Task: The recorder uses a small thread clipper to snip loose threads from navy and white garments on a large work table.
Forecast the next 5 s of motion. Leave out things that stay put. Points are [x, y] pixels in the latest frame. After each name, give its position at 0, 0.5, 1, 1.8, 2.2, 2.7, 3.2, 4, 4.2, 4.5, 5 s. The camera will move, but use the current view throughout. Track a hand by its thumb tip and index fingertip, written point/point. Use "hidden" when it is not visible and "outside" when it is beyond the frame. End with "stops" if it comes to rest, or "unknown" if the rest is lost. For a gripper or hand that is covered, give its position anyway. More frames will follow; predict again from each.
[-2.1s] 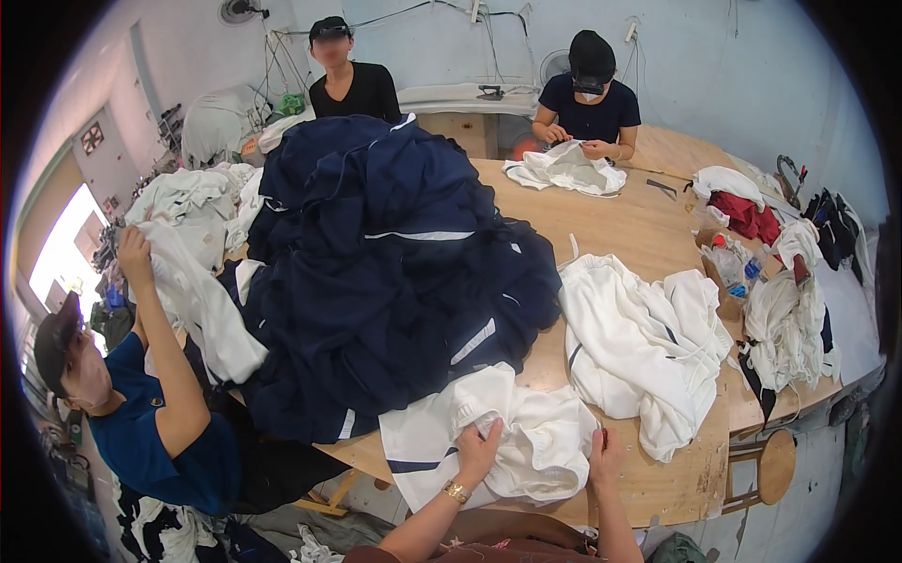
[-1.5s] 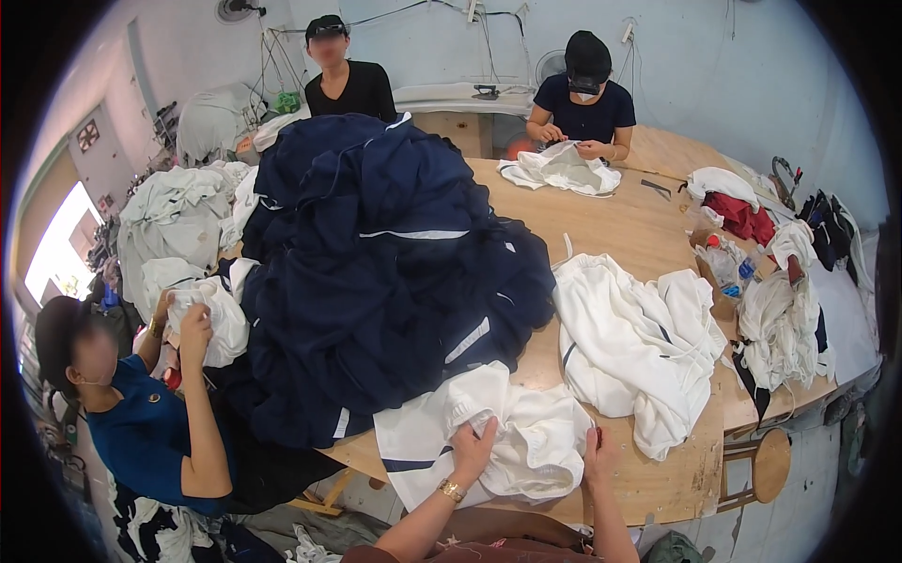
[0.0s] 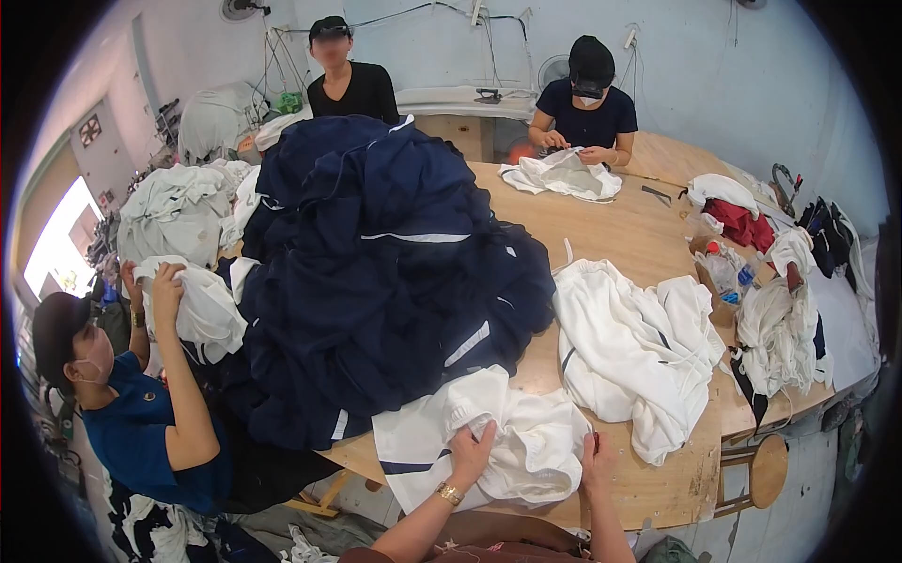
small red thread clipper: [595, 442] [596, 442] [596, 442] [596, 441] [595, 441] [595, 433] [596, 420] [563, 438] [566, 414] [554, 424] [563, 429]
left hand: [494, 424]/[486, 427] [494, 424]/[486, 431] [494, 423]/[487, 427] [494, 424]/[485, 427] [495, 425]/[485, 426] [488, 388]/[493, 393] [491, 396]/[510, 395] [504, 402]/[523, 402] [503, 401]/[523, 399] [502, 405]/[519, 395] unknown
right hand: [589, 436]/[590, 439] [589, 436]/[591, 439] [589, 436]/[591, 439] [588, 435]/[591, 439] [588, 435]/[591, 438] [607, 428]/[599, 432] [576, 420]/[579, 420] [529, 444]/[541, 427] [549, 421]/[564, 408] [542, 426]/[560, 416] [544, 429]/[564, 419]

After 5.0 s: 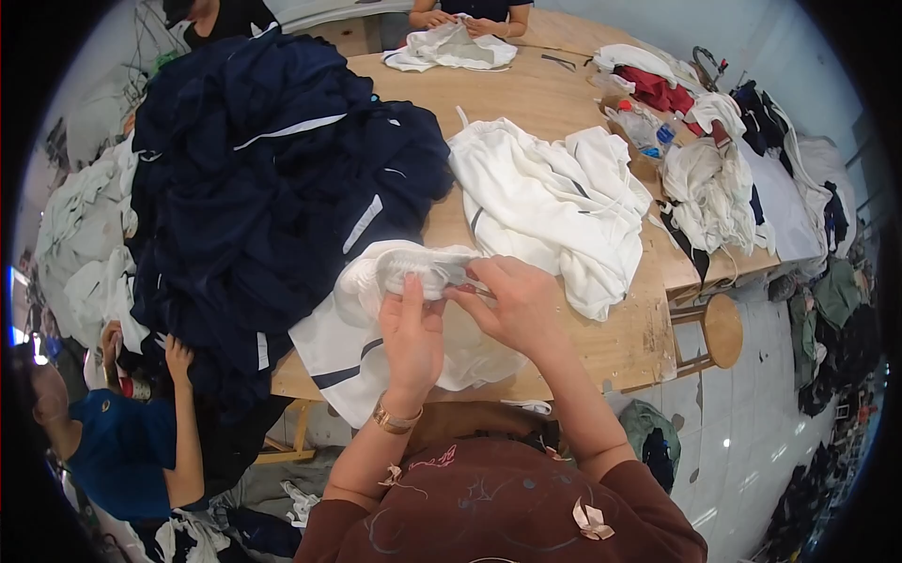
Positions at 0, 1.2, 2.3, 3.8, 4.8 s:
small red thread clipper: [478, 287] [472, 273] [470, 278] [496, 261] [487, 307]
right hand: [456, 291]/[477, 275] [447, 279]/[460, 274] [460, 286]/[477, 281] [464, 271]/[481, 277] [452, 294]/[460, 297]

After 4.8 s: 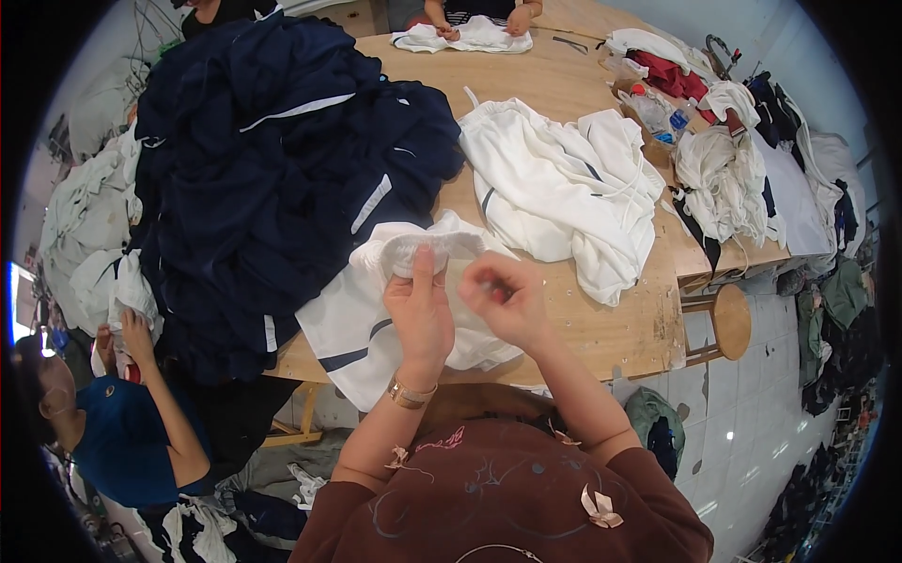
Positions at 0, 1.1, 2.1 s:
small red thread clipper: [498, 289] [544, 207] [484, 240]
left hand: [423, 254]/[432, 242] [426, 252]/[442, 245] [449, 264]/[456, 251]
right hand: [461, 276]/[470, 278] [498, 216]/[492, 219] [465, 252]/[470, 246]

